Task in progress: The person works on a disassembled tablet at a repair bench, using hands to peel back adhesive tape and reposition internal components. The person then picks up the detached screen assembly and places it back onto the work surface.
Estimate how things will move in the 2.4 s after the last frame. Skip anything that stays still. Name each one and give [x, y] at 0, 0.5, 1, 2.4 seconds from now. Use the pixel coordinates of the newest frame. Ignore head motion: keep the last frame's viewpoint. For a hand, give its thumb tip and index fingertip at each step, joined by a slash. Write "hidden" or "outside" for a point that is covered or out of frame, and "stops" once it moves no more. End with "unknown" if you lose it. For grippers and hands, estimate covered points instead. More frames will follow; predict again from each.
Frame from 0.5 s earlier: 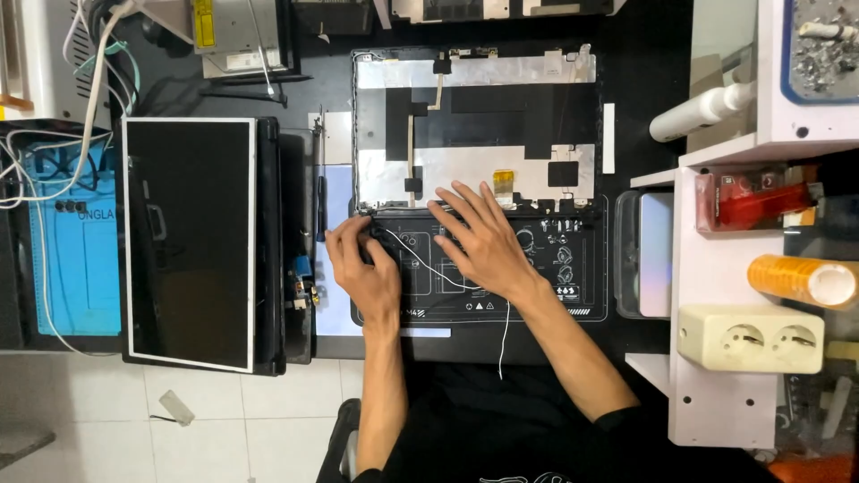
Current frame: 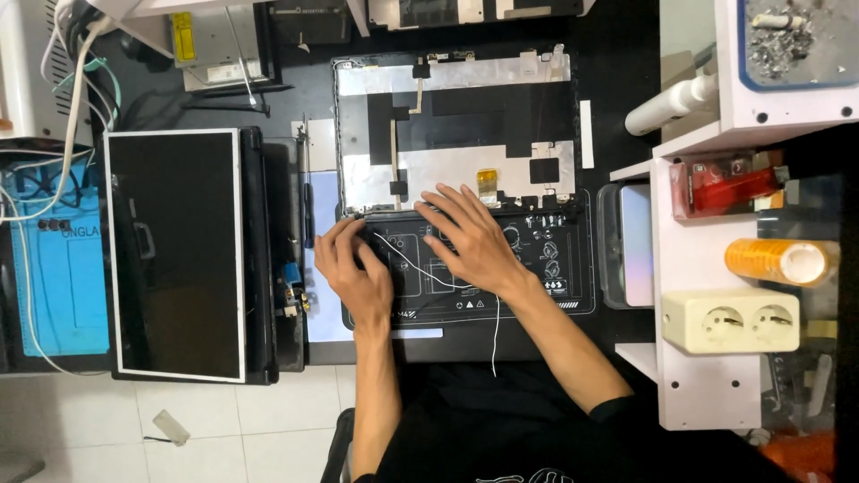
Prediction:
white-bordered black screen panel: [174, 254] [174, 254] [190, 271] [193, 269]
left hand: [357, 240]/[360, 222] [350, 248]/[350, 237] [197, 411]/[141, 413] [223, 396]/[163, 415]
right hand: [428, 240]/[418, 206] [422, 210]/[424, 208] [226, 191]/[210, 151] [194, 169]/[162, 135]

